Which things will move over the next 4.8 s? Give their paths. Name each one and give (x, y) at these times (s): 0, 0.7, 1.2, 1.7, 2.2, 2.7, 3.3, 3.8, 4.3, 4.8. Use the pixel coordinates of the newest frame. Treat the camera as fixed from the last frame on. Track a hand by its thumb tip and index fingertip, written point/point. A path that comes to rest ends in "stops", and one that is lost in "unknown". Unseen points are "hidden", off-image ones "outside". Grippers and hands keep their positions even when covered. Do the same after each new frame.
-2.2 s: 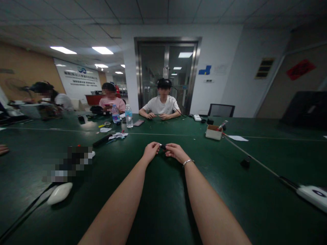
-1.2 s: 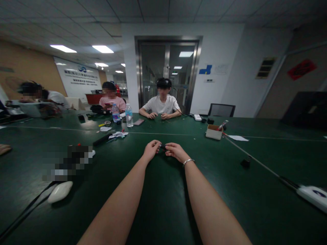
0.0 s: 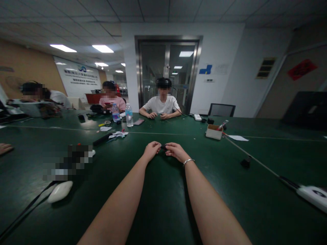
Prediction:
small black bottle: (162, 148) (161, 148) (161, 148) (143, 148) (123, 148) (103, 148) stops
small black bottle: (246, 163) (246, 163) (246, 163) (232, 157) (221, 152) (165, 145) (165, 144) (162, 146) (160, 145) (163, 144)
left hand: (162, 144)/(161, 145) (161, 143)/(162, 143) (164, 147)/(164, 147) (127, 143)/(126, 143) (108, 145)/(103, 146) (109, 145)/(104, 148) (133, 135)/(129, 129) (162, 143)/(163, 141) (160, 142)/(160, 141) (162, 143)/(160, 142)
right hand: (165, 147)/(166, 145) (160, 152)/(163, 148) (160, 154)/(163, 151) unknown

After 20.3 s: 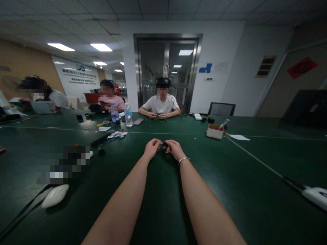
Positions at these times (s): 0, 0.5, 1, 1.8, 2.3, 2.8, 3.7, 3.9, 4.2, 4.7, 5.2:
small black bottle: (164, 146) (164, 146) (163, 146) (162, 146) (162, 147) (163, 147) (220, 156) (243, 162) (244, 161) (247, 159) (247, 159)
left hand: (161, 142)/(161, 142) (161, 142)/(161, 142) (164, 144)/(162, 144) (162, 143)/(161, 143) (153, 136)/(153, 141) (163, 144)/(164, 144) (148, 137)/(149, 139) (146, 137)/(146, 138) (166, 142)/(164, 141) (180, 145)/(180, 140) (111, 144)/(104, 141)
right hand: (166, 141)/(165, 142) (166, 142)/(165, 142) (159, 150)/(160, 147) (159, 150)/(161, 147) (158, 151)/(162, 148) (159, 151)/(163, 148) (215, 154)/(217, 152) (239, 158)/(242, 158) (224, 146)/(228, 141) (177, 150)/(177, 152) (249, 153)/(249, 156)

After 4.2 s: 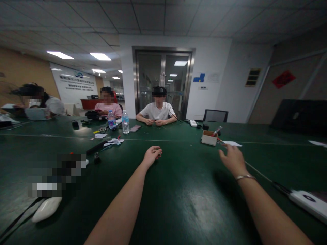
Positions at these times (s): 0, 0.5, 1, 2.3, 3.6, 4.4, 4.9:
small black bottle: (97, 159) (97, 159) hidden (159, 154) stops
left hand: (162, 149)/(160, 148) (176, 152)/(175, 147) (107, 152)/(101, 149) (163, 153)/(162, 153) (158, 149)/(158, 154) (160, 151)/(160, 151) (158, 150)/(160, 151)
right hand: (217, 152)/(220, 148) (173, 157)/(173, 159) (240, 159)/(240, 162) (230, 149)/(241, 145) (161, 153)/(161, 149) (162, 150)/(163, 155) (163, 149)/(163, 155)

